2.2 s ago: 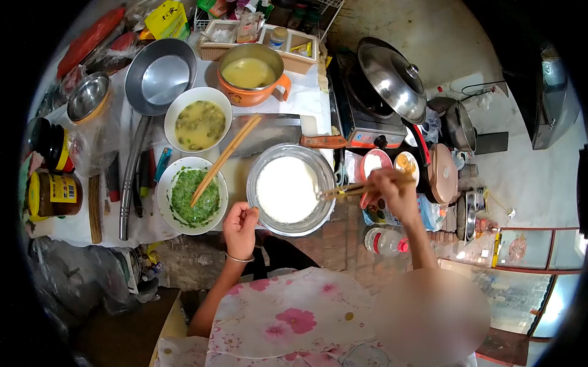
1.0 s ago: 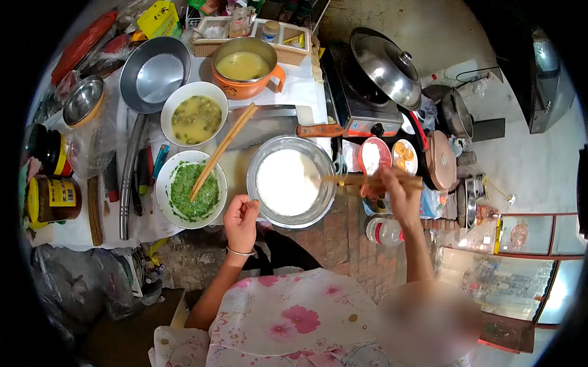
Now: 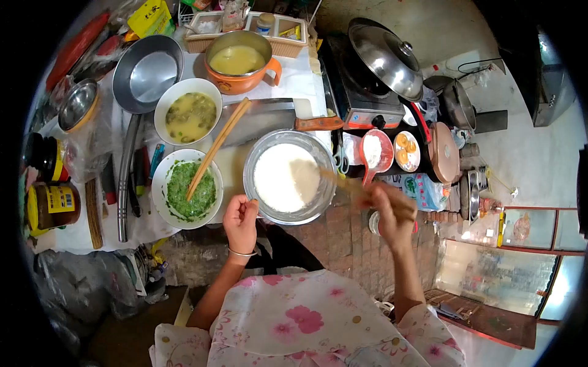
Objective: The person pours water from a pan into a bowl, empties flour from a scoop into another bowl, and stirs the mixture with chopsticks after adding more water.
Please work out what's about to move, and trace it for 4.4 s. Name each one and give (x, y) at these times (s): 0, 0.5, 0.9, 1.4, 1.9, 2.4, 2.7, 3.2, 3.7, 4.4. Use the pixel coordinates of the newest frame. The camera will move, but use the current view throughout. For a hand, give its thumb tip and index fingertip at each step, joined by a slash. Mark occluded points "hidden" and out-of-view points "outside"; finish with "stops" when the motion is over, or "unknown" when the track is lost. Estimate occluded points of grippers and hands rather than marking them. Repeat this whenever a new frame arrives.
wooden chopstick: (366, 190) (374, 165) (377, 165) (334, 237) (369, 214) (356, 222) (366, 222) (349, 248) (369, 212) (371, 196)
wooden chopstick: (365, 195) (374, 169) (377, 170) (332, 242) (367, 219) (353, 226) (364, 226) (347, 253) (367, 217) (369, 201)
left hand: (255, 201)/(252, 206) (255, 199)/(252, 203) (254, 201)/(253, 205) (263, 211)/(260, 215) (266, 213)/(262, 216) (266, 213)/(261, 217) (267, 212)/(263, 216) stops
right hand: (378, 197)/(369, 197) (392, 163)/(382, 166) (390, 160)/(381, 167) (353, 239)/(350, 236) (368, 225)/(366, 221) (365, 226)/(361, 224) (375, 230)/(370, 228) (364, 243)/(360, 242) (375, 227)/(369, 226) (372, 208)/(369, 200)

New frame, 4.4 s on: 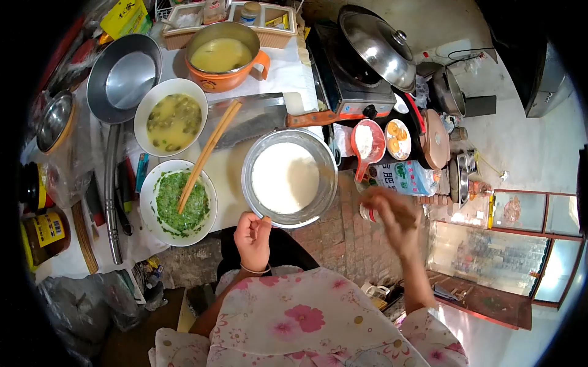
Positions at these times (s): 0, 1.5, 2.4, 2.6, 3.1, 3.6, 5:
wooden chopstick: (372, 198) (368, 239) (364, 253) (372, 224) (341, 248) (374, 227) (315, 160)
wooden chopstick: (370, 203) (366, 243) (361, 257) (370, 228) (339, 251) (372, 231) (313, 164)
right hand: (373, 210)/(370, 202) (363, 254)/(360, 241) (370, 246)/(367, 243) (379, 237)/(376, 234) (360, 248)/(359, 243) (382, 240)/(376, 238) (319, 175)/(318, 163)

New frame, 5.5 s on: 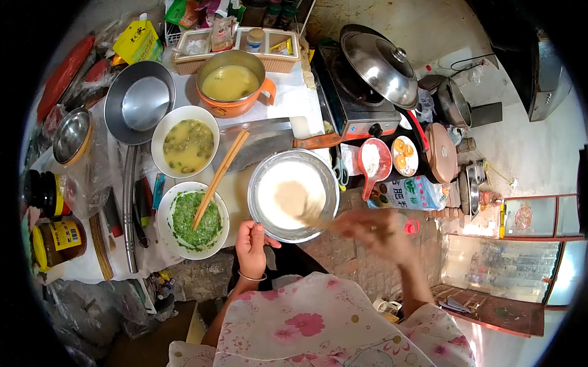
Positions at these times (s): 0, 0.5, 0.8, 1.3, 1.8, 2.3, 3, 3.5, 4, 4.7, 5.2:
wooden chopstick: (338, 227) (349, 202) (351, 207) (327, 207) (314, 227) (319, 242) (325, 239) (332, 255) (349, 215) (349, 208) (347, 206)
wooden chopstick: (337, 230) (347, 207) (349, 212) (325, 211) (310, 230) (313, 241) (322, 240) (327, 258) (276, 246) (309, 236) (311, 236)
left hand: (258, 225)/(262, 228) (258, 223)/(262, 225) (258, 224)/(262, 226) (259, 225)/(264, 227) (258, 228)/(260, 228) (270, 251)/(276, 251) (320, 258)/(327, 253) (331, 275)/(338, 279) (279, 280)/(281, 275) (306, 277)/(308, 272) (317, 275)/(315, 271)
right hand: (340, 224)/(336, 213) (348, 218)/(344, 210) (346, 217)/(340, 210) (338, 222)/(335, 215) (317, 252)/(320, 242) (327, 257)/(321, 246) (392, 268)/(402, 253) (336, 262)/(330, 256) (354, 222)/(352, 218) (362, 209)/(353, 206) (362, 203)/(351, 202)

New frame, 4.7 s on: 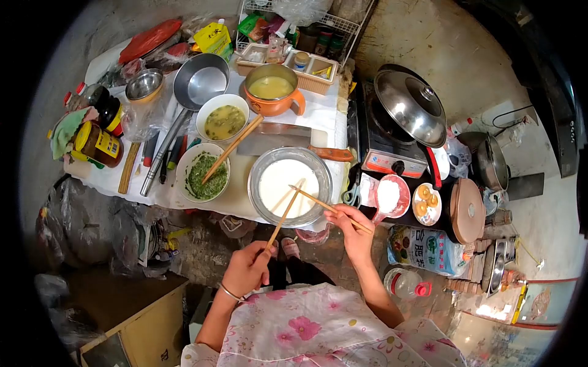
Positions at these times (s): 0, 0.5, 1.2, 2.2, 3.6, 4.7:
wooden chopstick: (331, 208) (330, 206) (330, 207) (330, 208) (318, 222) (316, 234)
left hand: (266, 251)/(271, 251) (276, 255)/(279, 254) (277, 255)/(279, 253) (285, 260)/(289, 259) (269, 254)/(273, 254) (255, 244)/(254, 239)
right hand: (343, 212)/(336, 208) (344, 207)/(336, 205) (341, 209)/(334, 205) (337, 209)/(333, 206) (329, 233)/(325, 224) (330, 248)/(326, 237)

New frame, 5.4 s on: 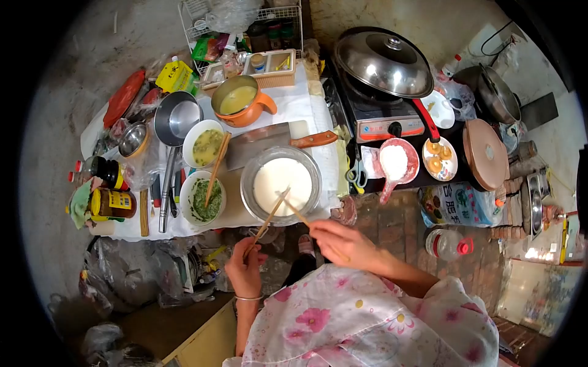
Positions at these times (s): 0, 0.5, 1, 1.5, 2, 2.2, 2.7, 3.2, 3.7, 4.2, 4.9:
wooden chopstick: (310, 225) (307, 228) (318, 217) (310, 218) (329, 190) (292, 181) (321, 178) (319, 159) (287, 175) (299, 180) (288, 171)
wooden chopstick: (267, 221) (268, 219) (271, 217) (269, 221) (335, 201) (293, 185) (329, 187) (326, 169) (292, 181) (310, 186) (291, 177)
left hand: (252, 249)/(253, 240) (252, 247)/(253, 242) (245, 242)/(245, 241) (245, 241)/(253, 241) (261, 233)/(256, 229) (262, 218)/(261, 218) (259, 213)/(254, 218) (257, 213)/(254, 217) (258, 217)/(254, 221) (253, 209)/(249, 212) (259, 218)/(257, 221)
right hand: (324, 242)/(316, 230) (323, 238)/(315, 228) (322, 240)/(316, 229) (312, 236)/(305, 222) (324, 197)/(325, 196) (301, 182)/(299, 177) (317, 175)/(317, 176) (322, 159)/(320, 160) (293, 175)/(292, 177) stops

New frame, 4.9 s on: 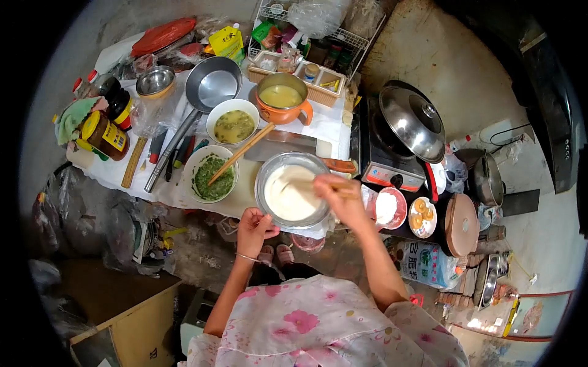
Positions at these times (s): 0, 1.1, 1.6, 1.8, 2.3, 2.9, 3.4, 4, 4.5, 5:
wooden chopstick: (322, 184) (314, 196) (342, 204) (335, 189) (323, 207) (324, 209) (340, 214) (335, 216) (347, 199) (326, 187)
wooden chopstick: (322, 191) (316, 204) (342, 213) (334, 199) (322, 215) (324, 215) (341, 223) (337, 224) (347, 208) (330, 195)
long-handled steel pan: (208, 95) (206, 95) (205, 89) (196, 72) (232, 75) (285, 144) (285, 143) (279, 130) (205, 77) (192, 77)
left hand: (266, 217)/(263, 219) (169, 152)/(160, 147) (167, 143)/(159, 140) (156, 137)/(147, 134) (146, 165)/(137, 152) (178, 196)/(172, 179) (167, 192)/(161, 173) (167, 191)/(157, 173) (149, 169)/(147, 166) (147, 159)/(145, 161)
right hand: (326, 189)/(322, 188) (327, 197)/(322, 200) (338, 201)/(333, 202) (338, 193)/(333, 194) (329, 203)/(325, 204) (331, 209)/(326, 207) (342, 209)/(336, 209) (333, 211)/(332, 209) (337, 204)/(337, 201) (333, 196)/(332, 195)

